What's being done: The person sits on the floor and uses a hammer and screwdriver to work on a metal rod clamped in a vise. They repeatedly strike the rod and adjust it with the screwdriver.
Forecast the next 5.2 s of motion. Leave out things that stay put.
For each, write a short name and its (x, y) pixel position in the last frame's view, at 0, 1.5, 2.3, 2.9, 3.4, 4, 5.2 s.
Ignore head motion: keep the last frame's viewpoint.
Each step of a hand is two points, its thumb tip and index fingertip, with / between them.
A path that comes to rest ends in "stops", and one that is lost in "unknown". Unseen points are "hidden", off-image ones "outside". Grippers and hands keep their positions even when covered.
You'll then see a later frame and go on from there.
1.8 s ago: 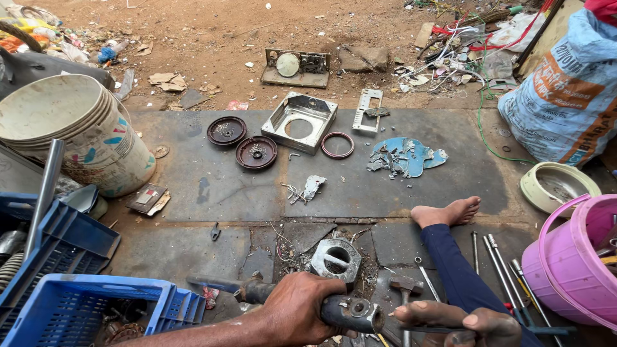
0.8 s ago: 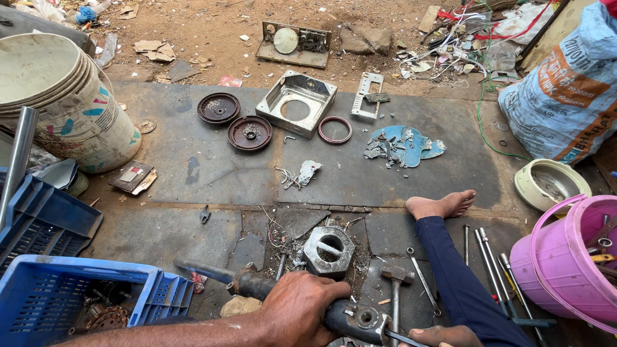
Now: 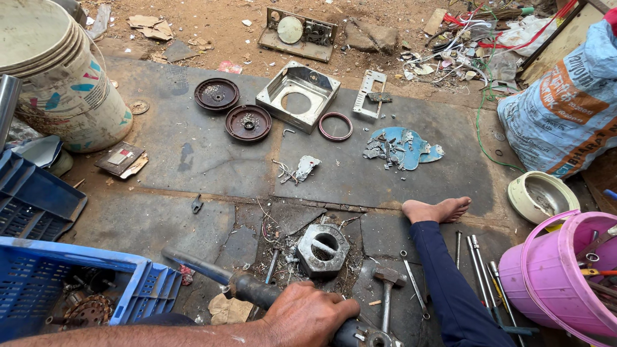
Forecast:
metal fork tube with dark housing: (253, 290) (264, 287) (264, 292) (258, 288) (261, 289) (255, 289) (238, 275)
left hand: (339, 341)/(346, 313) (333, 334)/(351, 305) (352, 322)/(347, 314) (355, 326)/(351, 317) (358, 322)/(353, 316) (351, 330)/(353, 318) (330, 316)/(340, 282)
right hand: (424, 193)/(412, 193) (459, 199)/(442, 197) (456, 196)/(444, 194) (439, 193)/(429, 192) (434, 193)/(424, 192) (429, 194)/(419, 193) (394, 285)/(390, 281)

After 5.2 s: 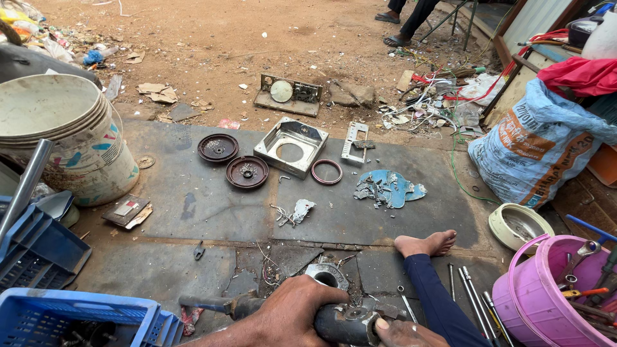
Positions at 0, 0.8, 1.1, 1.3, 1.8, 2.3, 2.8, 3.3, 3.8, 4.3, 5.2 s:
metal fork tube with dark housing: (251, 308) (327, 297) (316, 243) (307, 214) (291, 223) (287, 196) (271, 192) (264, 191) (256, 202) (260, 203) (261, 200)
L-shaped Allen key: hidden (387, 337) (355, 222) (330, 193) (316, 197) (310, 171) (273, 167) (265, 163) (266, 173) (272, 175) (278, 172)
left hand: (340, 344)/(345, 311) (329, 333)/(333, 307) (339, 282)/(331, 258) (343, 231)/(311, 212) (320, 262)/(308, 241) (315, 215)/(301, 186) (304, 210)/(290, 181) (295, 198)/(276, 181) (293, 220)/(284, 188) (298, 228)/(289, 201) (295, 214)/(281, 184)
right hand: (394, 324)/(390, 320) (393, 311)/(394, 297) (357, 239)/(365, 226) (338, 209)/(349, 196) (326, 206)/(337, 200) (319, 181)/(333, 166) (295, 184)/(283, 162) (289, 183)/(277, 162) (286, 193)/(275, 170) (296, 190)/(282, 173) (301, 190)/(292, 171)

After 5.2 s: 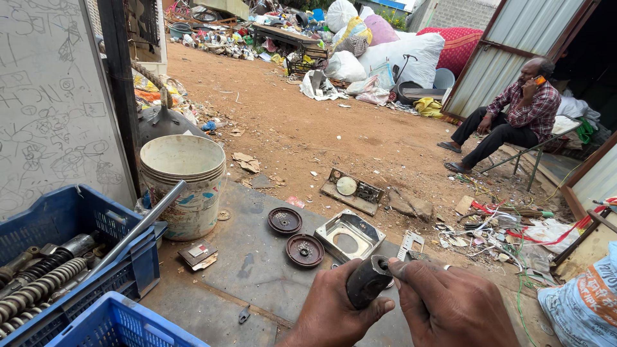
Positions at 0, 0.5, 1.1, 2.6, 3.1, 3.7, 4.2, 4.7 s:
metal fork tube with dark housing: (363, 284) (359, 280) (359, 269) (358, 252) (363, 260) (366, 258) (374, 290) (446, 339)
L-shaped Allen key: (387, 265) (381, 259) (380, 250) (380, 232) (384, 238) (389, 236) (431, 248) hidden
left hand: (393, 305)/(381, 275) (387, 295)/(370, 276) (386, 286)/(374, 266) (380, 266)/(367, 252) (380, 278)/(376, 255) (386, 277)/(377, 252) (400, 303)/(381, 287) outside/(452, 345)
right hand: (403, 285)/(400, 267) (397, 279)/(389, 256) (389, 271)/(385, 255) (387, 245)/(389, 232) (394, 258)/(394, 245) (397, 248)/(400, 239) (438, 262)/(443, 247) (526, 328)/(540, 323)

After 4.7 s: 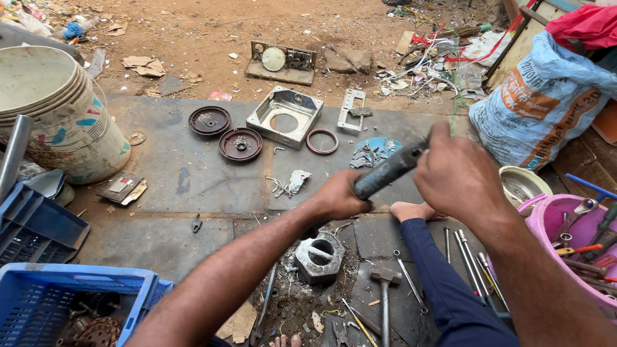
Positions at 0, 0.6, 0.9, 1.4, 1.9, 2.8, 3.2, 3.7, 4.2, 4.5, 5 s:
metal fork tube with dark housing: (366, 186) (359, 250) (352, 266) (330, 254) (359, 233) (278, 266) stops
L-shaped Allen key: hidden hidden hidden (457, 238) (449, 233) (420, 279) (428, 287) (441, 299) (430, 308) (428, 305) (425, 294)
left hand: (371, 208)/(373, 189) (396, 264)/(406, 252) (405, 274)/(408, 256) (387, 256)/(397, 243) (360, 246)/(373, 227) (349, 295)/(340, 261) (351, 298)/(347, 262) (348, 300)/(344, 268) (340, 302)/(345, 276) (337, 300)/(343, 277) (329, 291)/(341, 272)
right hand: (429, 154)/(443, 145) (470, 239)/(478, 236) (473, 260)/(481, 263) (466, 242)/(464, 239) (458, 249)/(450, 234) (427, 283)/(441, 273) (444, 298)/(447, 280) (453, 311)/(451, 286) (447, 323)/(447, 299) (444, 318)/(448, 294) (436, 300)/(446, 280)

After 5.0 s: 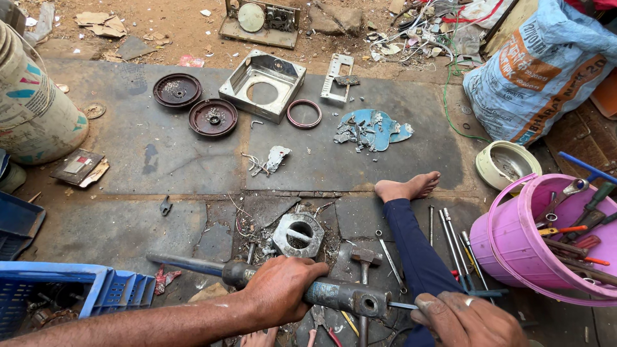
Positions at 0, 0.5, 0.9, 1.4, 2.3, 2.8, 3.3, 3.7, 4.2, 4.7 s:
L-shaped Allen key: (407, 307) (414, 314) (433, 340) (416, 339) (435, 340) (446, 336) (449, 332) (446, 325) (440, 319) (433, 314)
left hand: (303, 302)/(317, 280) (307, 304)/(316, 285) (307, 318)/(323, 294) (307, 321)/(322, 302) (306, 321)/(319, 304) (302, 322)/(316, 304) (308, 322)/(316, 301) (308, 321)/(316, 301) (304, 319)/(320, 299) (307, 314)/(320, 294)
right hand: (419, 313)/(430, 292) (430, 325)/(441, 302) (453, 337)/(463, 324) (435, 336)/(440, 330) (454, 333)/(450, 328) (452, 333)/(454, 328) (448, 331)/(454, 322) (437, 325)/(443, 311) (425, 319)/(436, 316) (419, 339)/(433, 292)

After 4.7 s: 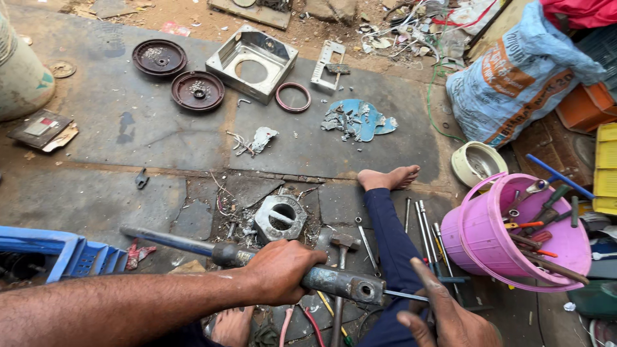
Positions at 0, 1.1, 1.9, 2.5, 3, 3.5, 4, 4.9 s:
metal fork tube with dark housing: (235, 256) (235, 251) (248, 222) (243, 215) (242, 217) stops
L-shaped Allen key: (409, 296) (381, 302) (347, 221) stops
silver ring spanner: (368, 248) (368, 248) (368, 248) (368, 248) (371, 246) (374, 248) (371, 243) (372, 219)
left hand: (301, 288)/(315, 270) (290, 284)/(308, 275) (311, 236)/(318, 222) (301, 229)/(303, 212) (303, 231)/(306, 211) (303, 230)/(308, 211) (311, 228)/(309, 212) (310, 229)/(310, 212)
right hand: (406, 314)/(423, 271) (432, 260)/(390, 220) (459, 237)/(443, 230) (348, 262)/(349, 263) (373, 273)/(378, 265) (371, 265)/(378, 264) (383, 253)/(381, 245) (386, 214)/(383, 214)

